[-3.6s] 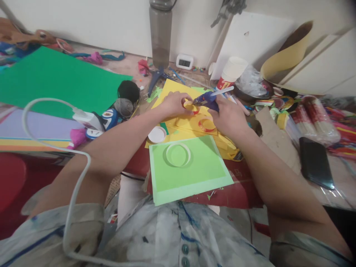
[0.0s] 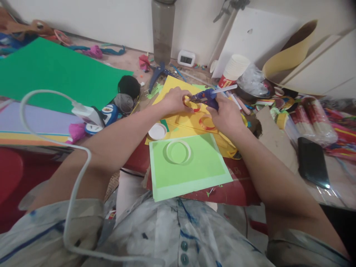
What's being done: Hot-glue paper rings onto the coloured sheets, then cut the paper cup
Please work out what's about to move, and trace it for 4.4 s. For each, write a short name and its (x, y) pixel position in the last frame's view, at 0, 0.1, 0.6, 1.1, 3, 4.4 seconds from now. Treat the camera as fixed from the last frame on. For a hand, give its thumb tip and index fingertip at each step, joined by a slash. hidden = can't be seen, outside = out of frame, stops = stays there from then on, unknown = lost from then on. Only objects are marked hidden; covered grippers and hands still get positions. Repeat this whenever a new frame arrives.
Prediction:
right hand: (208, 108)/(207, 101) (207, 109)/(206, 102) (208, 109)/(206, 102) (208, 109)/(207, 102) (214, 112)/(213, 104) (216, 109)/(217, 101)

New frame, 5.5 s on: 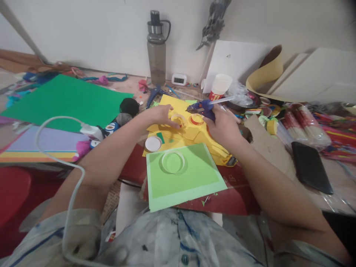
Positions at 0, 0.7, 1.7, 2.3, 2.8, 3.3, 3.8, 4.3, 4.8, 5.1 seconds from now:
blue hot glue gun: (205, 109) (199, 113) (207, 107) (196, 114) (190, 112) (190, 113) (188, 114) (186, 114) (188, 114) (189, 115)
red and white paper ring: (196, 120) (195, 121) (187, 110) hidden hidden (167, 111) hidden hidden hidden hidden
small yellow paper sheet: (189, 127) (188, 127) (184, 118) (180, 119) (176, 117) stops
left hand: (179, 129)/(173, 110) (176, 132)/(181, 115) (178, 132)/(178, 104) (175, 127)/(176, 110) (175, 124)/(175, 113) (172, 123)/(176, 112) (173, 124)/(176, 115) stops
right hand: (204, 118)/(204, 110) (199, 122)/(198, 114) (206, 116)/(204, 106) (196, 123)/(194, 116) (192, 121)/(191, 116) (191, 122)/(190, 114) (190, 122)/(189, 117) (188, 122)/(188, 117) (190, 122)/(189, 117) (192, 123)/(192, 118)

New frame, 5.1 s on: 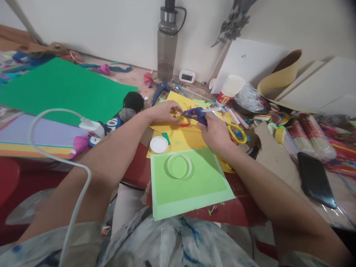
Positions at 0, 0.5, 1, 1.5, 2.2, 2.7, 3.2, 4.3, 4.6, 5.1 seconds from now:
blue hot glue gun: (197, 115) (194, 116) (197, 115) (198, 115) (203, 116) (208, 115) (205, 117) (202, 119) (204, 119) (200, 119)
red and white paper ring: (184, 119) (181, 121) (182, 121) (182, 122) (181, 121) (186, 122) (187, 123) stops
left hand: (180, 124)/(181, 115) (180, 124)/(182, 114) (180, 124)/(182, 114) (181, 125)/(182, 114) (179, 127)/(185, 110) (185, 129)/(183, 116) (185, 132)/(187, 118) (185, 131)/(189, 119) (186, 130)/(189, 119) (185, 129)/(189, 116)
right hand: (199, 124)/(199, 119) (196, 124)/(195, 118) (200, 124)/(198, 118) (200, 124)/(200, 118) (204, 126)/(203, 117) (206, 125)/(206, 116) (205, 126)/(204, 117) (203, 129)/(202, 123) (205, 129)/(204, 124) (201, 128)/(201, 123)

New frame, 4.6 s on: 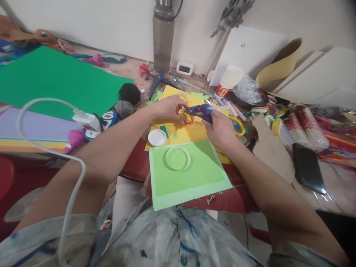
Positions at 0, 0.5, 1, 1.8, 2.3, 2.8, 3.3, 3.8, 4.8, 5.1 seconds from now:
blue hot glue gun: (202, 112) (198, 112) (201, 112) (199, 112) (202, 111) (212, 107) (207, 113) (216, 110) stops
red and white paper ring: (186, 116) (186, 116) (187, 116) (184, 117) (184, 117) (184, 118) (197, 119) (197, 119) (203, 113) (204, 113)
red and white paper ring: hidden hidden hidden hidden hidden (178, 101) (176, 105) (177, 114) (172, 116) (173, 116)
small yellow paper sheet: (187, 111) (187, 111) (187, 111) (187, 111) (187, 111) (185, 113) (183, 117) (187, 121) (183, 122) (183, 122)
left hand: (183, 123)/(187, 112) (183, 123)/(187, 109) (183, 124)/(186, 111) (183, 124)/(185, 111) (183, 123)/(185, 110) (183, 119)/(183, 105) (179, 101)/(176, 95) (185, 110)/(186, 98) (194, 121)/(195, 110) (192, 119)/(197, 104)
right hand: (203, 122)/(202, 117) (199, 121)/(199, 116) (202, 121)/(202, 117) (200, 121)/(200, 116) (203, 121)/(204, 114) (212, 117)/(212, 106) (208, 122)/(209, 113) (216, 120)/(216, 113) stops

